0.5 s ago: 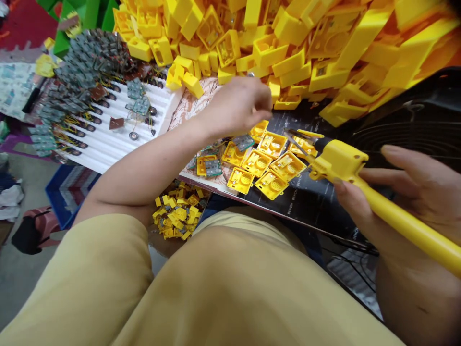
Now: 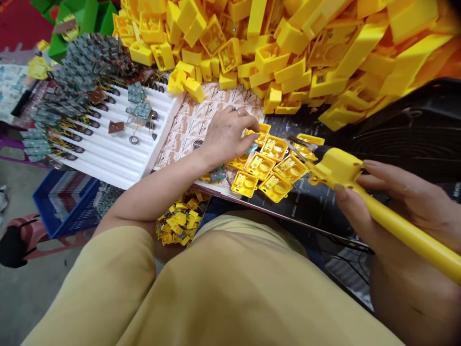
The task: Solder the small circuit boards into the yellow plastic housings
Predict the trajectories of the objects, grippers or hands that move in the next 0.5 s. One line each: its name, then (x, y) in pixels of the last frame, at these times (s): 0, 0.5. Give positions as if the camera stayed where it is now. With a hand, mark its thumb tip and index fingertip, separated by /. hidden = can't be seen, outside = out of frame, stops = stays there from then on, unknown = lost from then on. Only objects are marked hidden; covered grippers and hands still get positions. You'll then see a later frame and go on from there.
left hand: (255, 134)/(255, 134) (253, 135)/(263, 127)

